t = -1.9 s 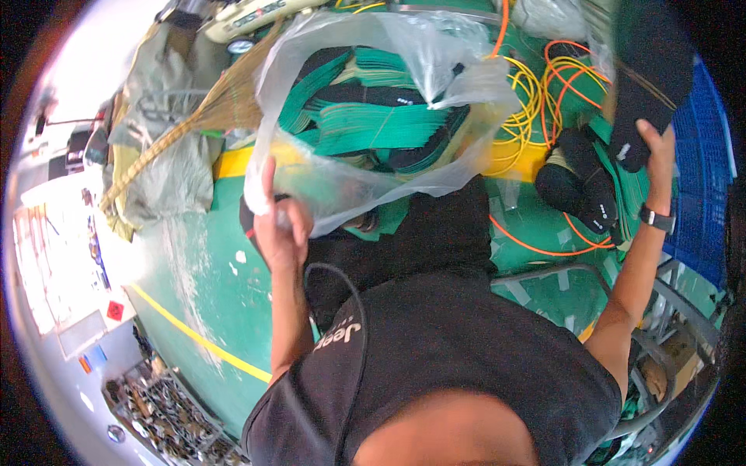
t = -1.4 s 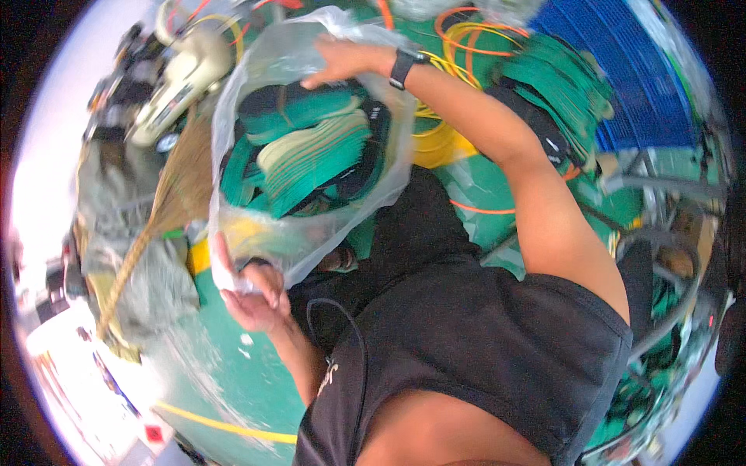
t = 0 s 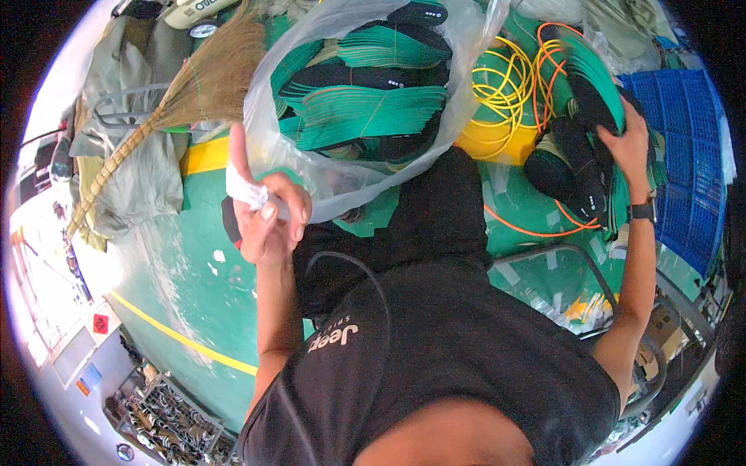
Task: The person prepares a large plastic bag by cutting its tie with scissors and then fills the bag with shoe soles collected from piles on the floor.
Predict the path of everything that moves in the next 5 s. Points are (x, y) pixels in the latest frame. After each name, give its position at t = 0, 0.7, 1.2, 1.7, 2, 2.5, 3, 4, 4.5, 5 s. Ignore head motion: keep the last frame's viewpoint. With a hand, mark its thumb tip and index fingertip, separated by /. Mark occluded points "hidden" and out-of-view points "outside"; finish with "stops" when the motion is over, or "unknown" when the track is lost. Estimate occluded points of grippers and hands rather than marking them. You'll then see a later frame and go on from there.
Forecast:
large clear plastic bag: (364, 105) (407, 96) (382, 79) (377, 91) (364, 95) (329, 108) (359, 113) (381, 106) (347, 126) (407, 101)
bundle of black and green insoles: (592, 84) (343, 82) (343, 82) (343, 82) (343, 82) (343, 82) (343, 82) (343, 82) (343, 82) hidden
bundle of black and green insoles: hidden (622, 178) (609, 146) (601, 141) (600, 144) (407, 121) (340, 133) (357, 157) stops
bundle of black and green insoles: hidden hidden hidden hidden hidden hidden hidden (551, 168) (524, 55) (353, 62)
left hand: (269, 205)/(238, 129) (245, 207)/(228, 132) (243, 212)/(261, 180) (263, 180)/(256, 123) (271, 177)/(270, 114) (265, 198)/(265, 119) (280, 215)/(266, 118) (287, 194)/(265, 122) (273, 203)/(234, 127) (240, 188)/(238, 112)
right hand: (604, 127)/(623, 96) (546, 121)/(571, 106) (604, 171)/(626, 170) (604, 174)/(621, 160) (602, 174)/(622, 167) (480, 117)/(427, 71) (309, 107)/(303, 80) (541, 185)/(570, 179) (526, 89)/(568, 53) (522, 123)/(549, 111)

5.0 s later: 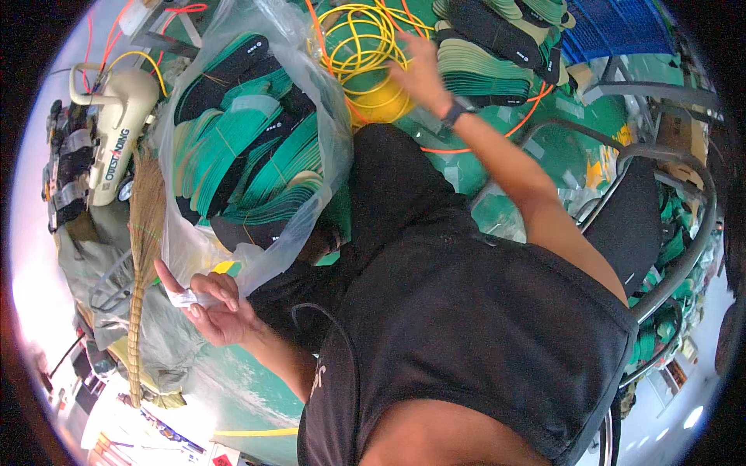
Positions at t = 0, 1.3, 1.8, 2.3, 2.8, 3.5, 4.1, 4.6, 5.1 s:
large clear plastic bag: (254, 151) (257, 170) (225, 189) (256, 137) (267, 128) (256, 116) (255, 115) (252, 122) (244, 146)
bundle of black and green insoles: (484, 82) (456, 104) (295, 41) (251, 183) stops
bundle of black and green insoles: hidden hidden hidden hidden hidden outside outside (406, 62) (413, 54)
left hand: (188, 308)/(160, 259) (214, 312)/(197, 280) (205, 302)/(161, 275) (190, 301)/(164, 260) (205, 280)/(192, 243) (210, 262)/(216, 231) (211, 254)/(220, 224) (218, 262)/(225, 229) (232, 289)/(201, 258)
right hand: (389, 64)/(400, 35) (467, 129)/(480, 104) (314, 78)/(316, 6) (400, 52)/(406, 37) (488, 71)/(488, 78) outside outside (425, 100)/(447, 76) (403, 81)/(440, 58)

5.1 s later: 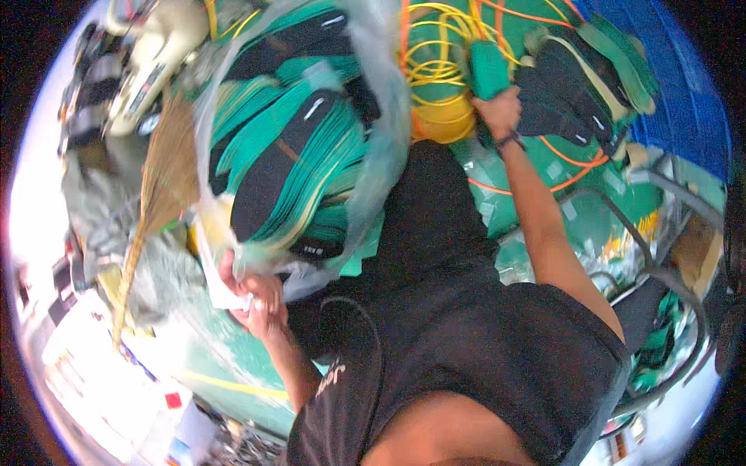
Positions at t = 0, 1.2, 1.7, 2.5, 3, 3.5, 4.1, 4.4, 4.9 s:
large clear plastic bag: (301, 140) (280, 187) (264, 196) (256, 219) (183, 248) (308, 139) (313, 144) (319, 140) (319, 135)
bundle of black and green insoles: (490, 76) (242, 106) (247, 133) (240, 107) stops
left hand: (259, 300)/(225, 252) (210, 298)/(168, 250) (213, 294)/(164, 244) (216, 320)/(211, 290) (87, 314)/(78, 285) (138, 305)/(120, 267) (168, 293)/(165, 255) (172, 296)/(179, 249) (178, 280)/(199, 235)
right hand: (474, 104)/(518, 93) (217, 139)/(238, 134) (258, 125)/(251, 101) (298, 44)/(299, 62) unknown

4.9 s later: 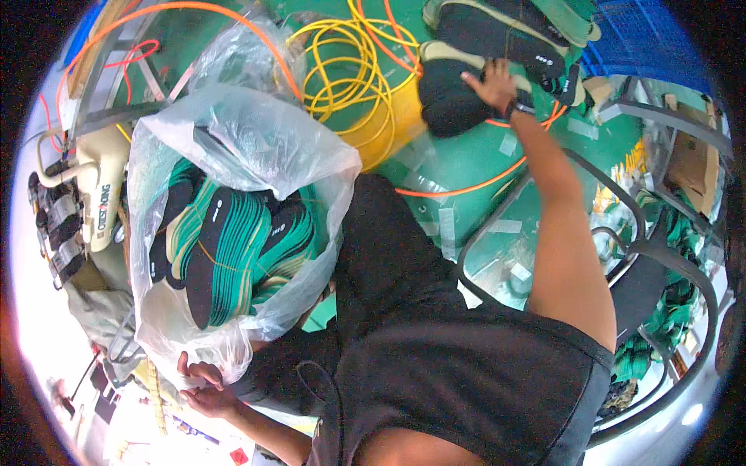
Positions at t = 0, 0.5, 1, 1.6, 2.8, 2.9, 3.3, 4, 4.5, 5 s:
large clear plastic bag: (239, 227) (237, 230) (238, 231) (238, 267) (206, 288) (219, 280) (231, 245) (232, 230) stops
bundle of black and green insoles: (464, 91) (459, 95) (458, 110) (455, 117) (170, 256) stops
bundle of black and green insoles: hidden hidden hidden hidden hidden hidden (542, 1) (542, 1) outside outside
left hand: (176, 390)/(179, 350) (189, 394)/(194, 351) (197, 388)/(202, 346) (204, 441)/(171, 409) (184, 432)/(147, 396) (180, 428)/(142, 394) (184, 398)/(165, 360) (197, 367)/(185, 335) (192, 377)/(181, 349) (195, 393)/(184, 362)
right hand: (462, 76)/(491, 58) (456, 81)/(482, 60) (462, 99)/(487, 79) (461, 142)/(481, 107) (176, 299)/(151, 274) (177, 271)/(147, 254) (520, 51)/(544, 57) (543, 17)/(581, 9) outside outside

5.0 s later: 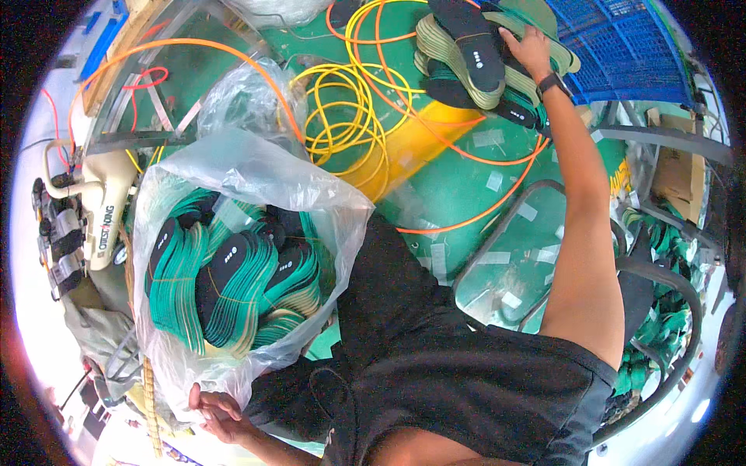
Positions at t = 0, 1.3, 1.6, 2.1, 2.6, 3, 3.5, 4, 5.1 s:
large clear plastic bag: (242, 268) (242, 274) (216, 309) (197, 425) (208, 308) (171, 345) (155, 369) hidden (308, 245)
bundle of black and green insoles: (525, 29) (394, 139) (428, 132) (224, 335) (226, 305) stops
left hand: (202, 413)/(191, 384) (214, 434)/(197, 409) (208, 454)/(164, 417) (202, 463)/(163, 420) (193, 428)/(174, 393) (210, 432)/(215, 418) (199, 422)/(207, 421) unknown
right hand: (500, 31)/(524, 25) (411, 159)/(433, 125) (410, 143)/(450, 121) (239, 329)/(187, 312) (314, 201)/(301, 176) (228, 331)/(263, 335) (138, 387)/(185, 390) unknown

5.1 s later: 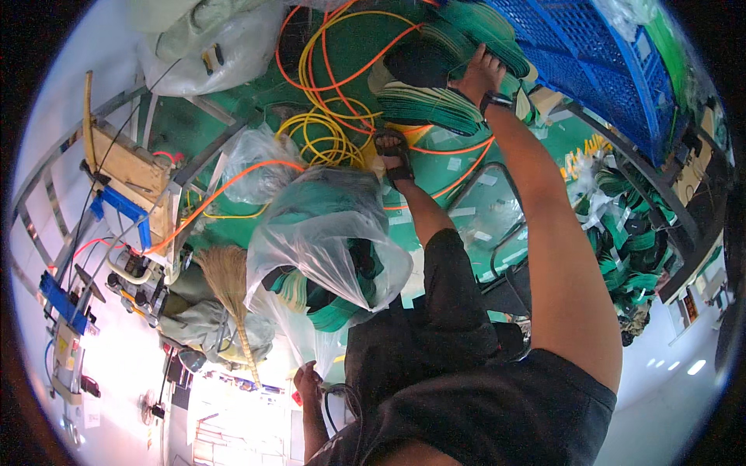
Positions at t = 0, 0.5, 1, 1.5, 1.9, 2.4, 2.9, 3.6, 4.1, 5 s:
large clear plastic bag: (326, 250) (330, 258) (323, 304) (322, 304) (322, 284) (319, 261) (324, 248) (334, 258) (329, 252) (299, 316)
bundle of black and green insoles: (449, 56) (440, 97) (317, 358) (324, 275) (324, 275) (324, 275) (324, 275) (324, 275) (324, 275) hidden
bundle of black and green insoles: (429, 108) (429, 108) (429, 108) (429, 108) (429, 108) (429, 108) (420, 124) (404, 124) (417, 145) (305, 339)
left hand: (310, 363)/(314, 362) (321, 369)/(317, 361) (311, 368)/(309, 354) (311, 369)/(313, 357) (299, 363)/(305, 355) (293, 372)/(288, 360) (306, 379)/(308, 375) (316, 377)/(321, 375) (312, 371)/(315, 366) (288, 368)/(286, 351)
right hand: (454, 76)/(485, 45) (442, 109)/(451, 78) (359, 357)/(316, 330) (359, 306)/(347, 281) (323, 323)/(335, 324) (420, 179)/(432, 164) (428, 132)/(427, 114) (419, 134)/(423, 107) (428, 161)/(434, 145) (319, 311)/(317, 305)

